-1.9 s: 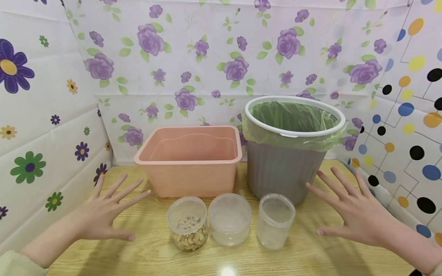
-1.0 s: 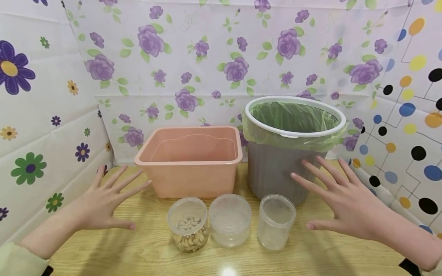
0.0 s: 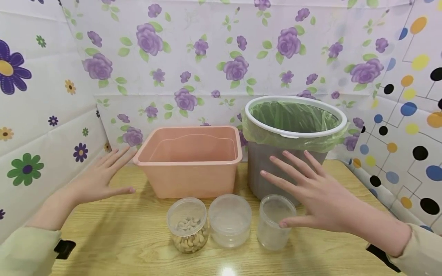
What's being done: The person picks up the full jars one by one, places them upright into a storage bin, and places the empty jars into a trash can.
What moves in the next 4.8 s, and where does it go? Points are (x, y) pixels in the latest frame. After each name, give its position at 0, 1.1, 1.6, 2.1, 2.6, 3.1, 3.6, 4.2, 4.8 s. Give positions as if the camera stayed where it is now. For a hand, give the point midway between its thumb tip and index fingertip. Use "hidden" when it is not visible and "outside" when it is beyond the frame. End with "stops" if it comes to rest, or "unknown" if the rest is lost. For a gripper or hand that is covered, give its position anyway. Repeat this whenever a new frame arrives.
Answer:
left hand: (135, 168) (144, 159) (144, 156) (144, 155) (144, 156) (145, 157) stops

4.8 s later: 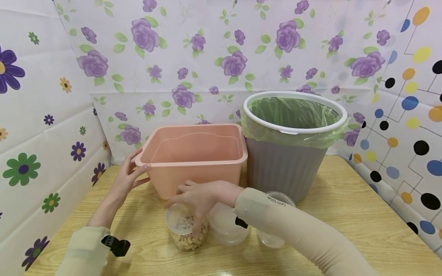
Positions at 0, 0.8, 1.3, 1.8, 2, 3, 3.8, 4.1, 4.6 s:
clear jar of cashews: (187, 224) (172, 211) (174, 157) (185, 132) (188, 130) (199, 149) (203, 151) stops
right hand: (178, 219) (167, 204) (172, 153) (183, 125) (186, 123) (197, 143) stops

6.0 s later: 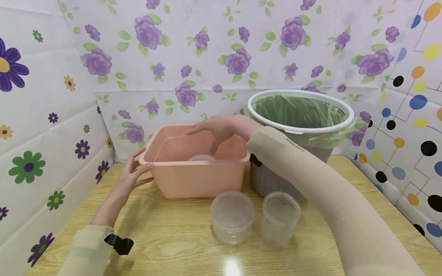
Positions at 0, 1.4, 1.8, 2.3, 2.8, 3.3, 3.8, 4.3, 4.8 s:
right hand: (197, 143) (247, 125) (279, 118) (307, 115) (321, 121) (319, 129) stops

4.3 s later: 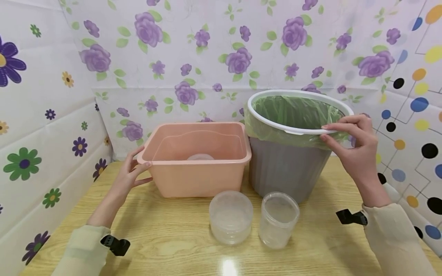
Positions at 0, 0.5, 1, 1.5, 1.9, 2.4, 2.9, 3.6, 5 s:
left hand: (146, 153) (147, 153) (146, 154) (143, 149) (150, 138) (185, 144) (217, 159) (240, 192) (238, 212)

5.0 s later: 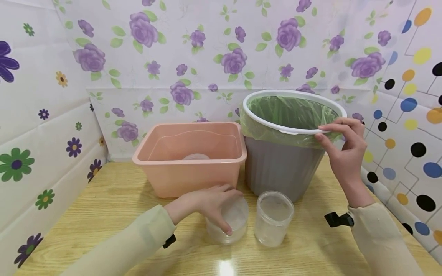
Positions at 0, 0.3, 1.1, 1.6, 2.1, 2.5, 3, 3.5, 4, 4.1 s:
wide empty clear plastic jar: (227, 218) (227, 217) (227, 217) (226, 218) (219, 218) (221, 206) (227, 184) (231, 145) (238, 111) (240, 104)
left hand: (234, 211) (233, 211) (234, 212) (232, 215) (226, 213) (229, 201) (237, 177) (240, 140) (248, 104) (250, 97)

